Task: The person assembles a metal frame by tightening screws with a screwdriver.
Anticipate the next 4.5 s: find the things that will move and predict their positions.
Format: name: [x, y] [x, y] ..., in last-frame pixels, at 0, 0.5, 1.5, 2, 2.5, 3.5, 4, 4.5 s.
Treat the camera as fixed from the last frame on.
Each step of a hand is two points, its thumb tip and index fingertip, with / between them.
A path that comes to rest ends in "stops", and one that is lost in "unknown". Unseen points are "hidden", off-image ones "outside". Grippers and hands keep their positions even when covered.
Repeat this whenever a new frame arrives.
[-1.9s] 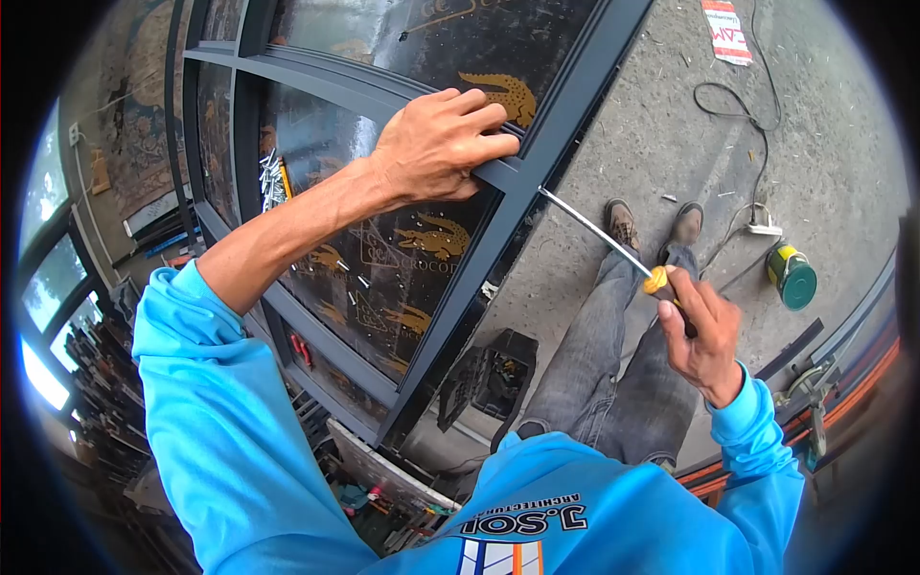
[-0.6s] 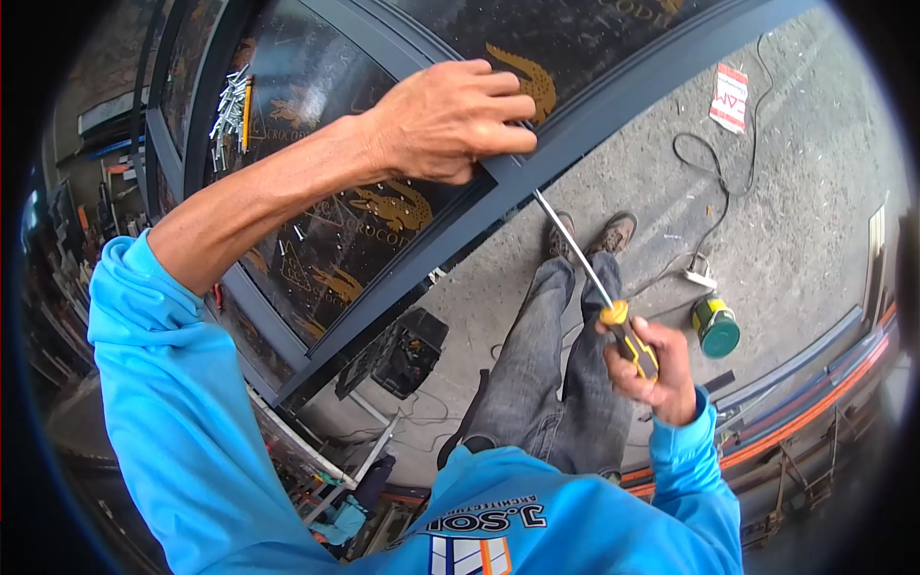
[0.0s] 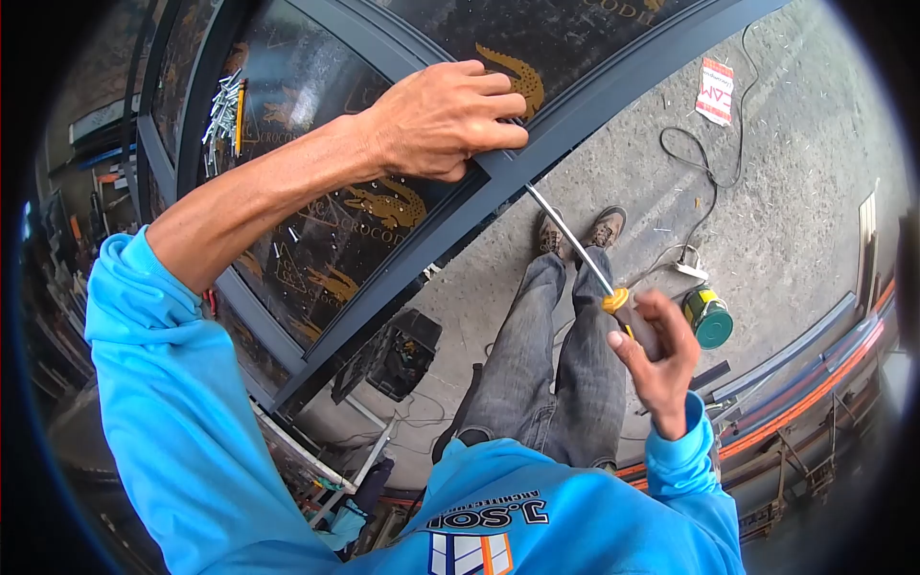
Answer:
small silver screw: hidden hidden [596, 191] [559, 177] [523, 184] stops
left hand: [464, 149]/[499, 138] [461, 149]/[498, 134] [467, 155]/[482, 130] [467, 167]/[481, 136] [455, 158]/[504, 131] [457, 150]/[502, 135] [465, 150]/[499, 136] [447, 137]/[479, 117]
right hand: [613, 337]/[623, 293] [626, 321]/[643, 291] [635, 323]/[599, 322] [636, 306]/[605, 318] [620, 337]/[621, 295] [604, 321]/[626, 282] [619, 325]/[594, 317] [630, 311]/[587, 319]

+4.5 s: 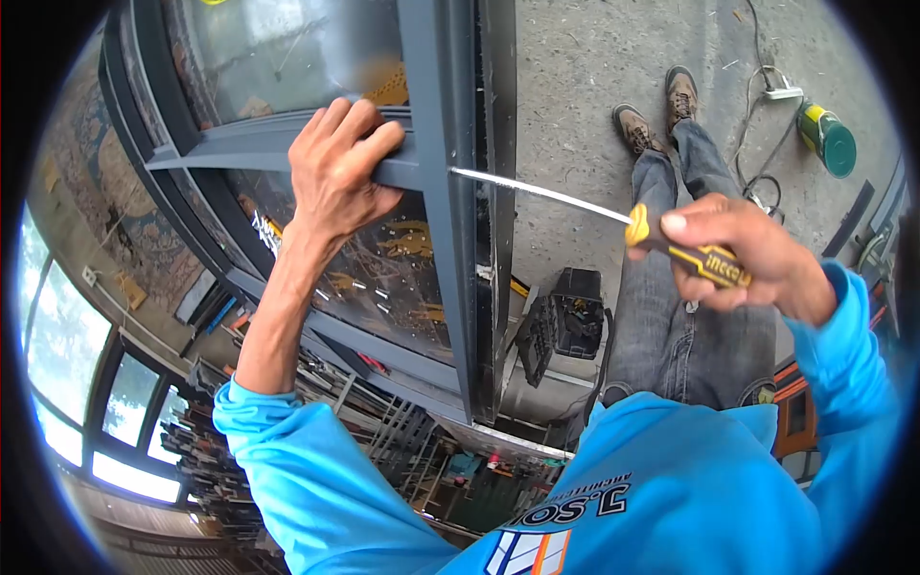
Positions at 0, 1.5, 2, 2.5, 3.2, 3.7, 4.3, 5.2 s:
yellow and gray screwdriver: [609, 214] [616, 200] [620, 223] [624, 213] [615, 232] [605, 217] stops
small silver screw: [453, 170] hidden [506, 138] [493, 115] [483, 137] [452, 168] hidden hidden
left hand: [389, 169]/[387, 139] [401, 173]/[399, 141] [412, 171]/[392, 143] [400, 187]/[386, 165] [422, 184]/[398, 148] [413, 191]/[398, 147] [409, 170]/[404, 138] [454, 197]/[421, 154]
right hand: [673, 236]/[637, 261] [668, 257]/[680, 177] [668, 281]/[672, 204] [685, 261]/[671, 218] [666, 245]/[637, 297] [662, 250]/[644, 261] [653, 240]/[644, 202] [661, 239]/[634, 233]

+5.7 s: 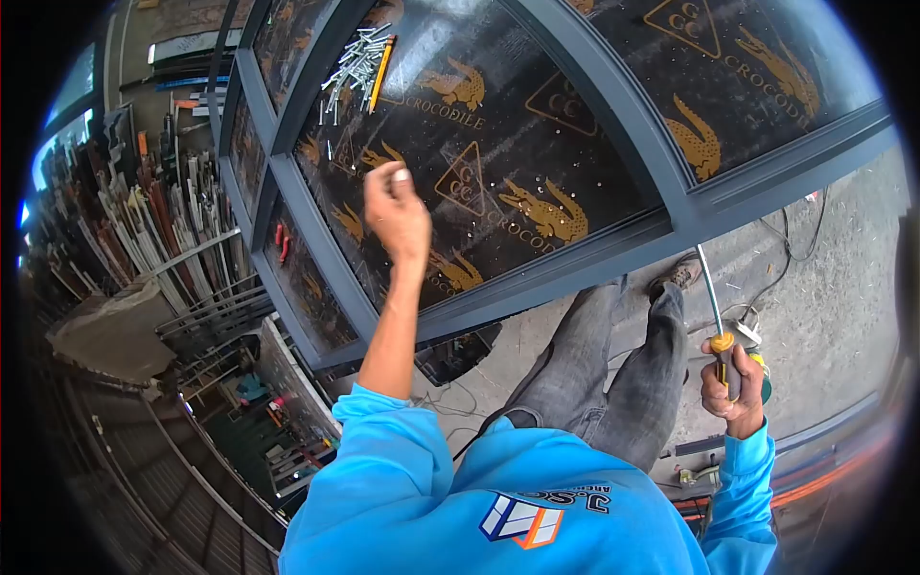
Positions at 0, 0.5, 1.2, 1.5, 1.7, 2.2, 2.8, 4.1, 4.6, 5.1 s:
yellow and gray screwdriver: [717, 319] [737, 319] [700, 380] [713, 363] [711, 349] [728, 332] [732, 314] [706, 323] [702, 350] [725, 334]
small silver screw: hidden hidden [615, 237] [608, 217] [598, 195] [588, 159] [643, 205] [686, 239] [676, 229] [683, 262]
left hand: [418, 169]/[414, 158] [436, 210]/[427, 206] [686, 299]/[686, 289] [690, 276]/[682, 261] [678, 257]/[675, 247] [680, 230]/[680, 230] [682, 247]/[679, 247] [699, 272]/[701, 264] [691, 247]/[662, 236] [685, 271]/[686, 257]
right hand: [739, 343]/[700, 345] [750, 348]/[720, 350] [702, 409]/[707, 384] [703, 391]/[726, 372] [704, 383]/[724, 360] [721, 360]/[737, 338] [731, 349]/[753, 325] [724, 376]/[732, 357] [716, 398]/[719, 370] [732, 365]/[745, 338]

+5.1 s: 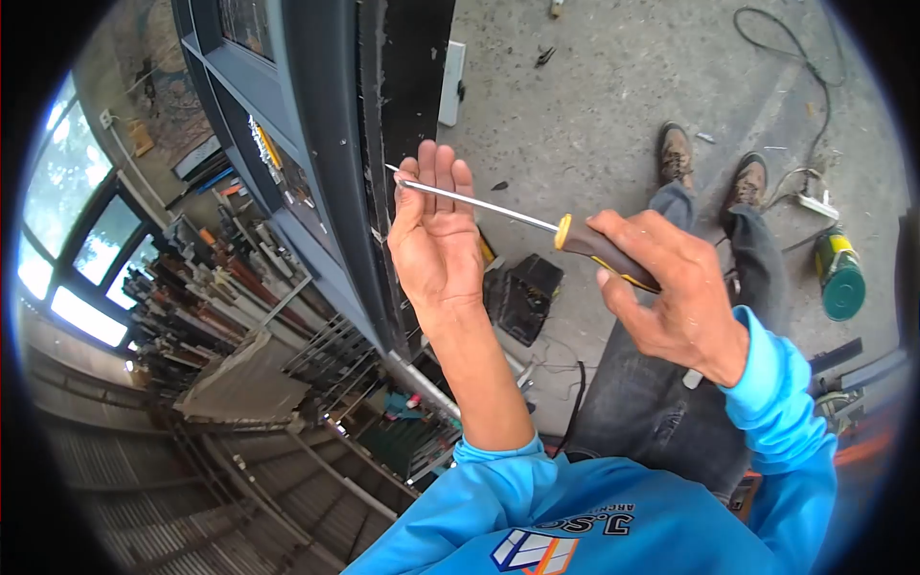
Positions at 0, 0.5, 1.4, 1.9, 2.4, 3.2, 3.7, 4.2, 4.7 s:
yellow and gray screwdriver: [538, 223] [572, 202] [505, 219] [481, 214] [475, 183] [471, 219] [469, 219] [478, 212] [478, 203]
small silver screw: [392, 168] [409, 150] [357, 162] [353, 145] stops
left hand: [400, 176]/[411, 157] [400, 163]/[407, 142] [350, 179]/[357, 152] [356, 155]/[372, 148] [351, 155]/[366, 145] [363, 163]/[384, 150] [354, 159]/[380, 150] [357, 158]/[381, 147] [364, 153]/[386, 141]
right hand: [615, 272]/[602, 215] [638, 245]/[626, 194] [583, 280]/[563, 224] [543, 277]/[533, 219] [562, 242]/[521, 176] [534, 277]/[516, 226] [535, 250]/[518, 238] [535, 236]/[519, 226] [529, 241]/[531, 219]

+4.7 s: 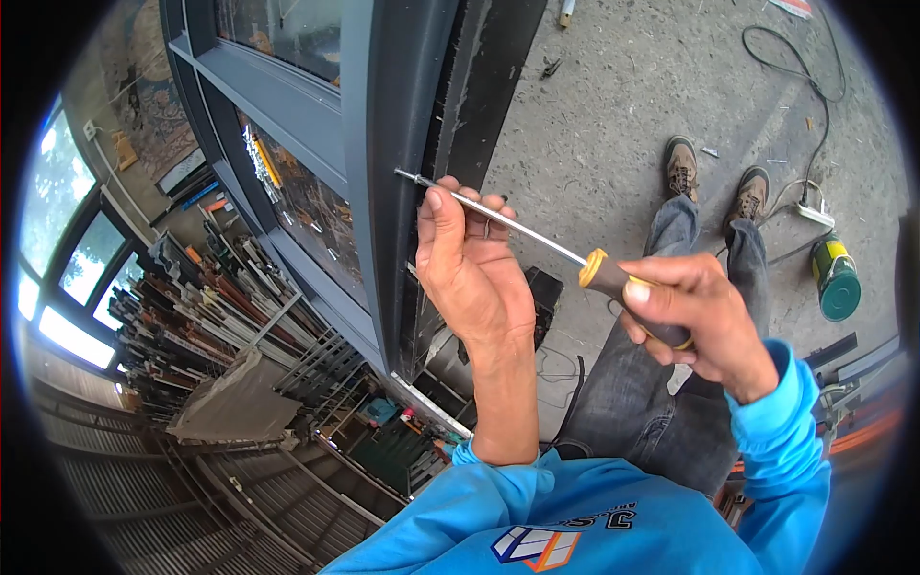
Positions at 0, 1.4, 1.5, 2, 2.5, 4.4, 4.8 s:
yellow and gray screwdriver: [568, 253] [570, 252] [567, 254] [563, 257] [579, 253] [568, 275] [573, 266]
small silver screw: [407, 175] [414, 182] [414, 184] [410, 178] [446, 183] [427, 186] [434, 179]
left hand: [438, 190]/[456, 174] [392, 203]/[333, 153] [399, 215]/[356, 170] [447, 209]/[459, 211] [457, 199]/[459, 200] [459, 206]/[467, 209] [468, 213]/[466, 210]
right hand: [629, 298]/[622, 271] [631, 281]/[596, 277] [625, 298]/[598, 284] [622, 306]/[613, 260] [635, 305]/[643, 238] [628, 331]/[601, 314] [631, 335]/[644, 282]

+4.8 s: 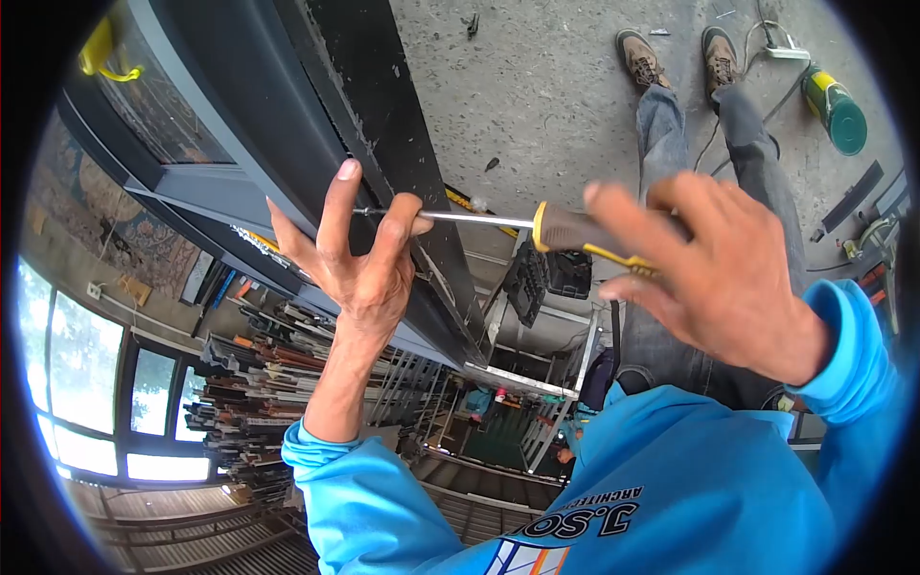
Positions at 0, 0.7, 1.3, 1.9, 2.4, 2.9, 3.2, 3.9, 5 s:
yellow and gray screwdriver: [525, 223] [524, 233] [524, 236] [517, 243] [522, 231] [527, 235] [519, 225] [521, 235] [522, 221]
right hand: [609, 267]/[608, 205] [577, 270]/[569, 244] [606, 264]/[589, 216] [606, 261]/[600, 207] [597, 279]/[588, 220] [598, 293]/[581, 278] [591, 276]/[580, 240] [585, 248]/[581, 182] [590, 235]/[595, 231]

